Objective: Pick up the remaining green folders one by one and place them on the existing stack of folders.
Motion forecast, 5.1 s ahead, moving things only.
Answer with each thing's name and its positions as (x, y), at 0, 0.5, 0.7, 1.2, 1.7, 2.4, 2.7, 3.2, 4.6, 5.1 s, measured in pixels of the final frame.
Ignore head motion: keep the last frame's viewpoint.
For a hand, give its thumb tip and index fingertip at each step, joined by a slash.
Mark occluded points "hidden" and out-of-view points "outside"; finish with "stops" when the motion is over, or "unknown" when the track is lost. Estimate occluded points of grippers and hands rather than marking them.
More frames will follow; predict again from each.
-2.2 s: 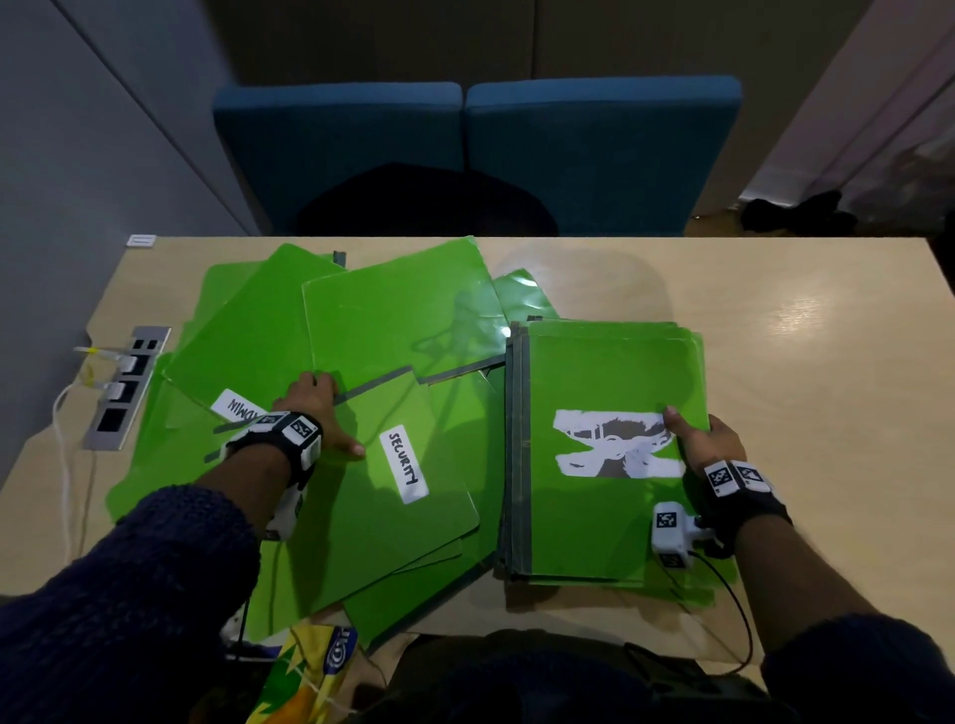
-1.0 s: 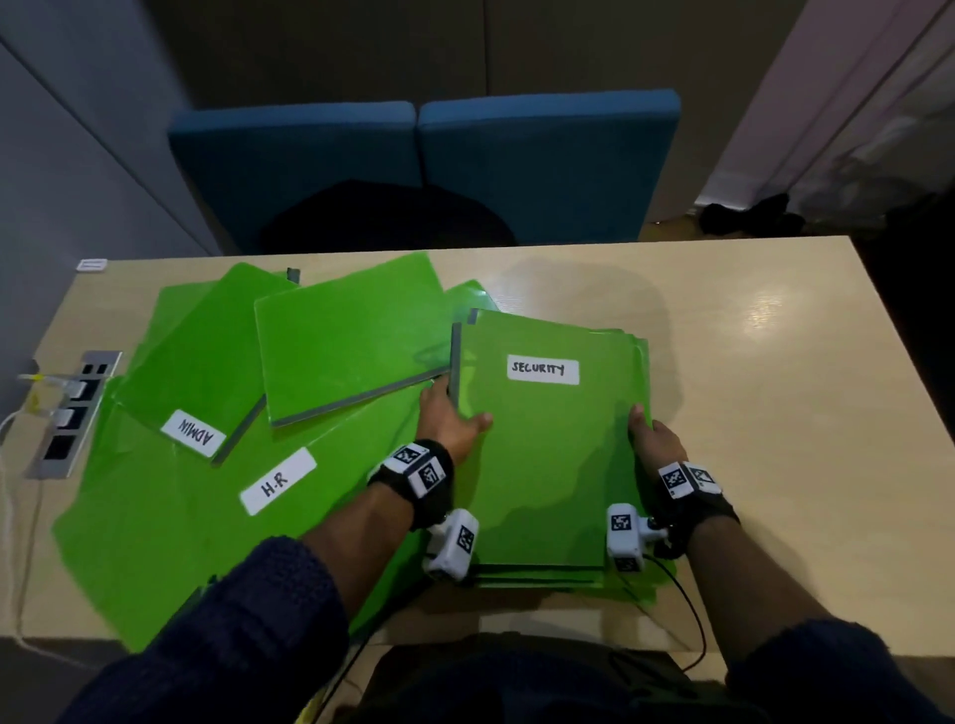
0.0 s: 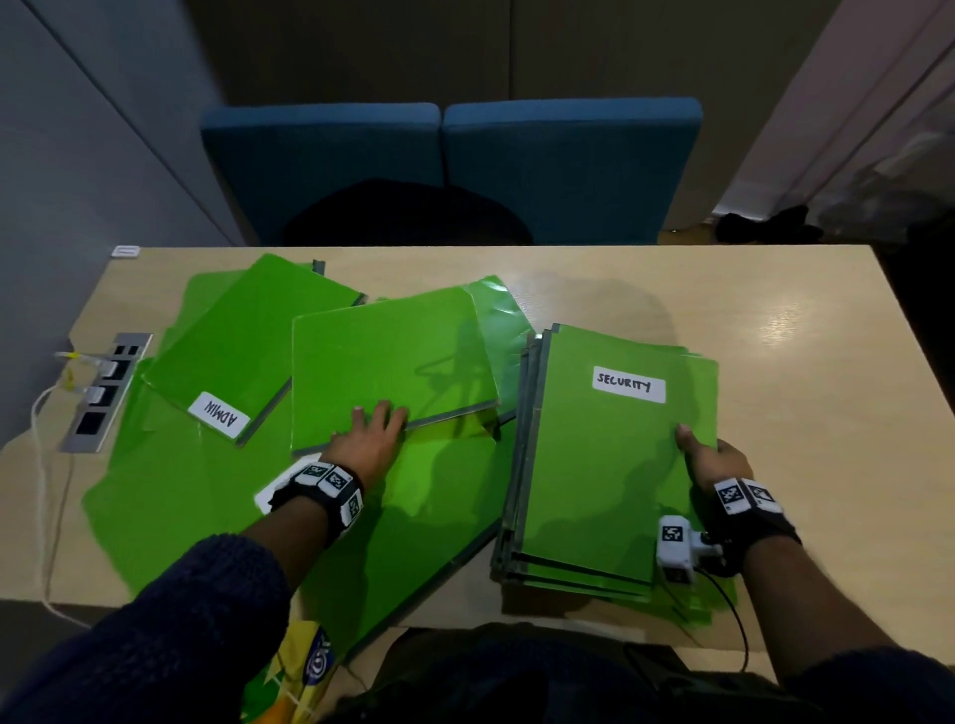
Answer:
plain green folder with grey spine: (391, 366) (402, 452) (390, 472) (376, 482) (549, 444) (577, 429) (590, 416) (641, 451) (569, 413) (569, 413)
green folder with wide H.R label: (400, 515) (400, 515) (275, 515) (370, 490) (551, 483) (583, 455) (597, 438) hidden hidden hidden
green folder labelled ADMIN: (246, 340) (246, 340) (246, 340) (246, 340) (246, 340) (246, 340) (246, 340) (246, 340) (254, 346) (249, 384)
left hand: (373, 456)/(399, 410) (410, 573)/(432, 526) (450, 597)/(442, 524) (419, 547)/(421, 488) (485, 486)/(537, 475) (481, 391)/(457, 391) (537, 394)/(497, 348) (586, 432)/(556, 377) (275, 453)/(263, 417) (251, 485)/(266, 423)
right hand: (679, 423)/(689, 448) (688, 415)/(700, 444) (704, 415)/(717, 440) (714, 426)/(728, 450) (743, 408)/(731, 472) (715, 438)/(710, 444) (715, 437)/(714, 442) (727, 426)/(722, 440) (587, 403)/(609, 409) (586, 403)/(614, 411)

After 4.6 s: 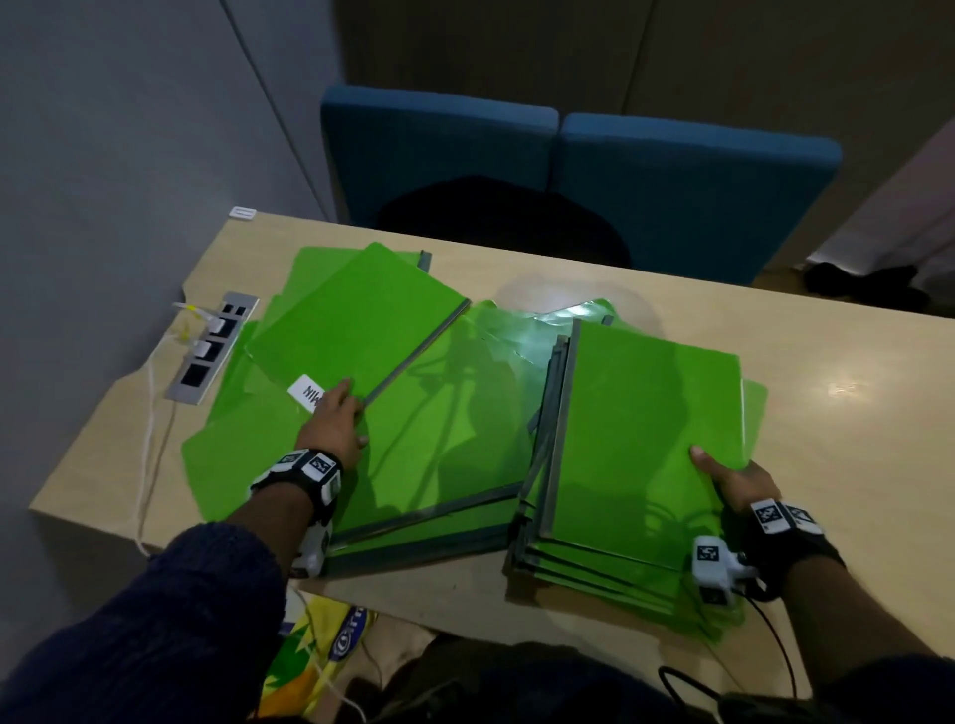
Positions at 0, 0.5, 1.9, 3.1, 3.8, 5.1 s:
green folder labelled ADMIN: (358, 328) (350, 366) (402, 431) (748, 506) (767, 542) (767, 542)
light green folder with wide grey spine: (246, 448) (246, 448) (246, 448) (246, 448) (291, 460) (392, 452)
left hand: (365, 438)/(357, 400) (341, 466)/(364, 407) (423, 485)/(435, 435) (616, 447)/(589, 413) (423, 470)/(369, 437) (450, 551)/(473, 485)
right hand: (695, 449)/(711, 458) (694, 448)/(716, 461) (734, 483)/(754, 503) (753, 477)/(753, 490) (771, 473)/(772, 510) (767, 487)/(774, 488)

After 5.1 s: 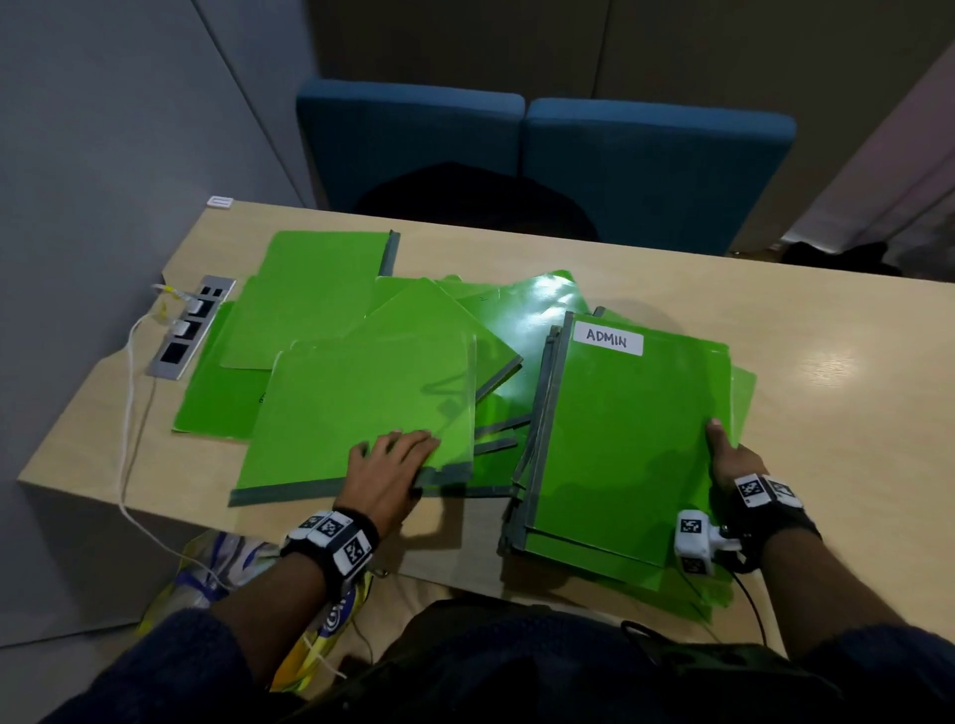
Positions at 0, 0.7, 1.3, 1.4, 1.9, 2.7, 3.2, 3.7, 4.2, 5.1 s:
light green folder with wide grey spine: (363, 418) (562, 398) (577, 429) (580, 430) (614, 442) (680, 458) stops
green folder with small H.R label: (430, 331) (430, 331) (430, 331) (430, 331) (430, 331) (423, 370) (493, 339) (503, 344) (526, 329) (687, 436)
left hand: (414, 503)/(434, 440) (533, 453)/(552, 442) (477, 411)/(475, 373) (464, 362)/(442, 360) (559, 381)/(529, 345) (458, 447)/(455, 393) (528, 405)/(537, 383) (509, 420)/(541, 373) (505, 370)/(551, 320) (594, 447)/(612, 452)
right hand: (711, 434)/(722, 438) (720, 417)/(709, 464) (722, 430)/(710, 457) (722, 431)/(710, 456) (733, 431)/(714, 455) (744, 426)/(749, 447) (746, 433)/(757, 453) (794, 437)/(804, 460) (794, 438)/(804, 461) (817, 437)/(805, 459)

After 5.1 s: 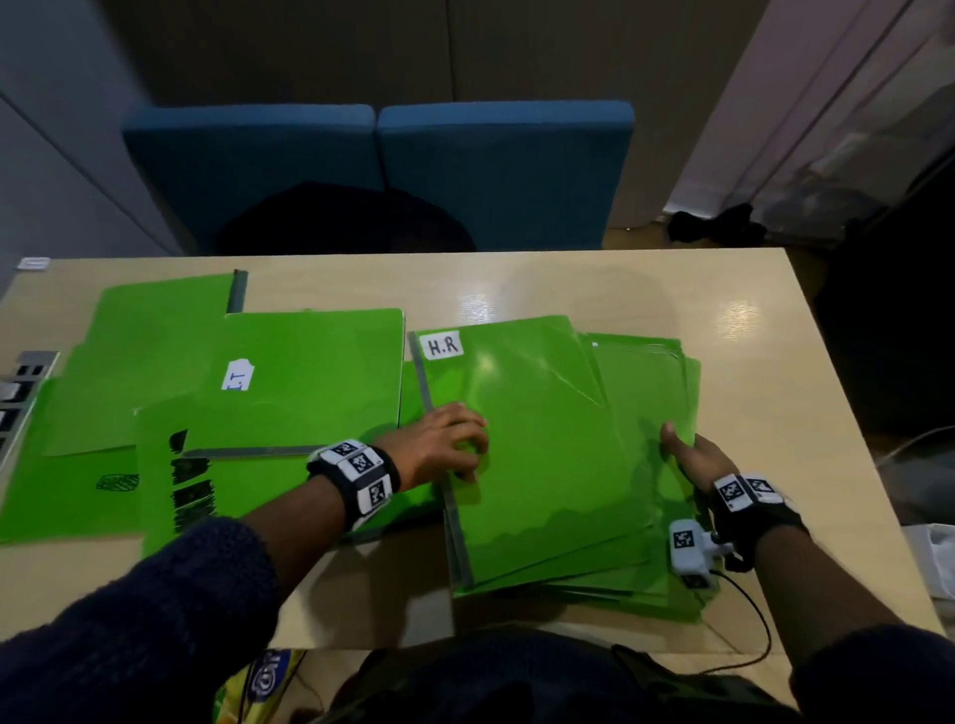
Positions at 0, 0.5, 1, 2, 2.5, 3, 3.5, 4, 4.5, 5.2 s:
green folder with small H.R label: (530, 448) (550, 451) (508, 453) (508, 453) (508, 453) (508, 453) (508, 453) (508, 453) (508, 453) hidden
green folder labelled I.T: (301, 384) (301, 384) (301, 384) (279, 437) (228, 443) (215, 471) (212, 482) (189, 459) (423, 473) (493, 459)
green folder with black scribble: (239, 485) (239, 485) (239, 485) (193, 498) (189, 528) hidden hidden hidden hidden hidden
left hand: (448, 473)/(465, 476) (466, 402)/(441, 383) (464, 431)/(452, 389) (335, 510)/(333, 457) (271, 544)/(274, 516) (247, 556)/(273, 494) (232, 570)/(249, 497) (190, 525)/(214, 463) (346, 492)/(386, 488) (418, 457)/(363, 406)
right hand: (660, 419)/(662, 438) (640, 424)/(649, 433) (632, 440)/(644, 433) (533, 405)/(560, 405) (554, 412)/(570, 419) (545, 411)/(573, 424) (546, 414)/(572, 426) (550, 413)/(573, 426) stops

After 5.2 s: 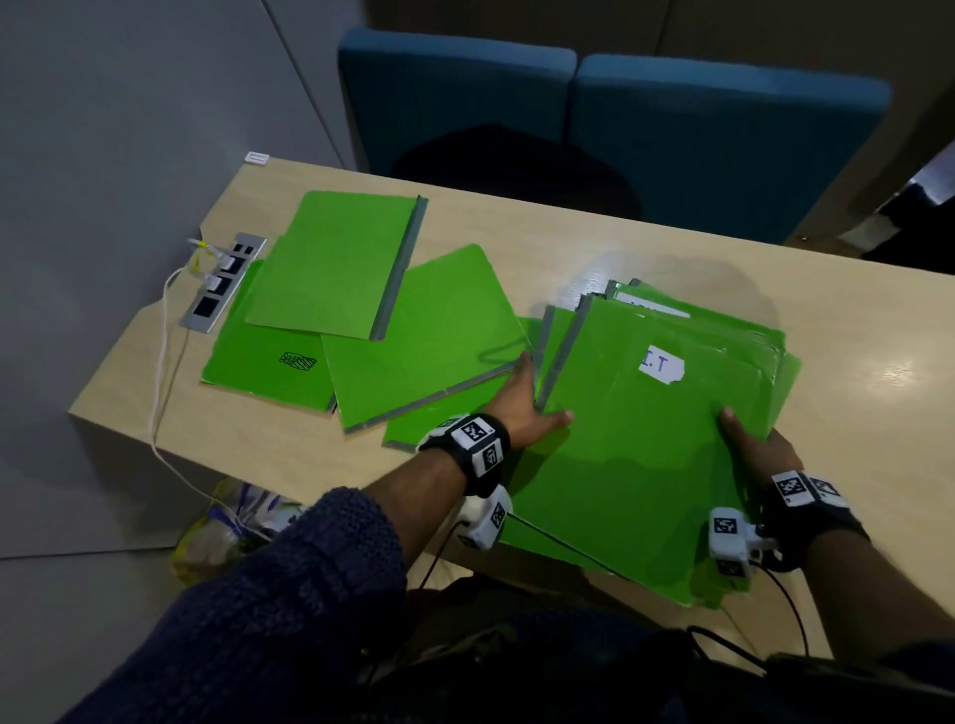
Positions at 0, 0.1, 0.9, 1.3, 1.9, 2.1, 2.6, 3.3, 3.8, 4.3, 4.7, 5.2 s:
pale green folder with grey spine: (339, 264) (339, 264) (339, 264) (337, 270) (363, 307) (374, 332) (378, 342) (387, 325) (386, 313) (425, 246) (610, 395) (644, 427)
green folder with thin grey spine: (430, 337) (430, 337) (430, 337) (430, 337) (430, 337) (441, 310) (440, 318) (399, 325) (394, 320) (439, 263) (610, 413) hidden
left hand: (573, 415)/(523, 352) (577, 419)/(536, 348) (372, 366)/(350, 319) (400, 355)/(375, 332) (410, 386)/(402, 348) (423, 418)/(413, 392) (412, 414)/(444, 368) (435, 405)/(452, 367) (434, 393)/(480, 347) (470, 303)/(518, 279) (545, 484)/(544, 474) (541, 418)/(526, 376)
right hand: (726, 407)/(732, 431) (728, 407)/(735, 432) (713, 404)/(724, 428) (708, 401)/(725, 433) (709, 401)/(733, 438) (706, 399)/(733, 436) (711, 403)/(729, 434) (710, 402)/(732, 432) (707, 397)/(728, 427) (711, 399)/(728, 427) (751, 404)/(732, 443) (716, 407)/(710, 436)

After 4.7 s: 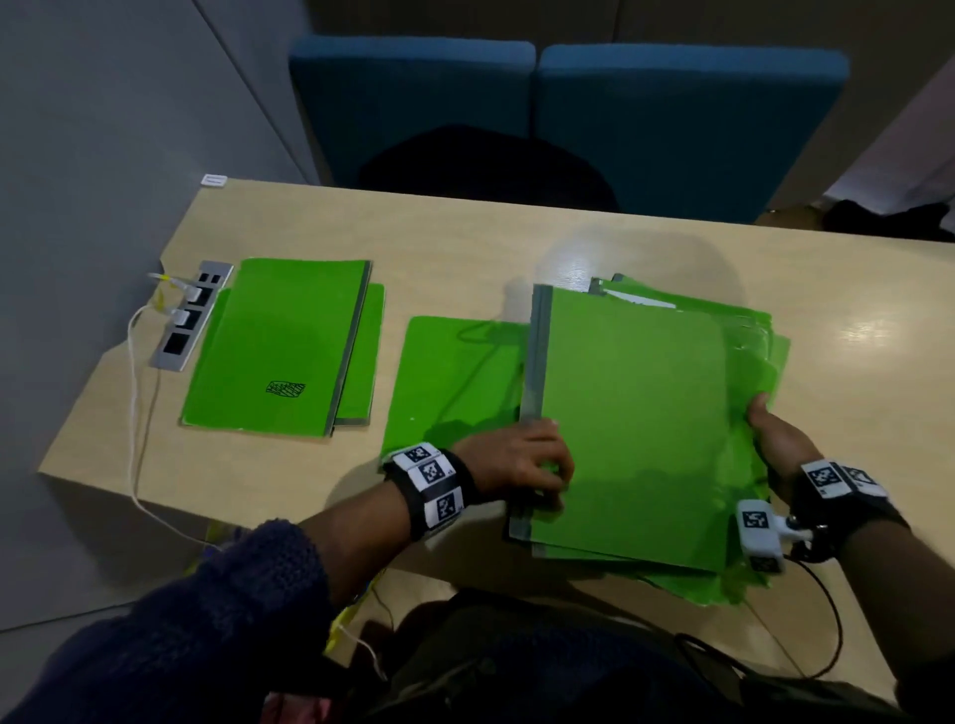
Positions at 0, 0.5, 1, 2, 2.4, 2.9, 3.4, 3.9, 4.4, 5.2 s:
pale green folder with grey spine: (630, 425) (667, 454) stops
green folder with black logo: (279, 346) (279, 346) (277, 347) (464, 401) (497, 408) (530, 428) (554, 444) (528, 413) (307, 166) (310, 329)
green folder with black logo: (361, 358) (361, 358) (361, 358) (267, 348) (295, 367) stops
darker green folder with grey spine: (466, 388) (466, 388) (466, 388) (466, 388) (466, 388) (466, 388) (503, 410) (538, 431) (340, 330) (324, 364)
left hand: (554, 498)/(551, 487) (542, 428)/(522, 385) (347, 424)/(289, 406) (371, 421)/(387, 393) (411, 449)/(409, 417) (457, 430)/(406, 420) (480, 474)/(467, 466) (444, 457)/(425, 422) (200, 251)/(204, 217) (245, 369)/(191, 371)
right hand: (752, 392)/(734, 429) (719, 400)/(712, 427) (710, 410)/(733, 436) unknown

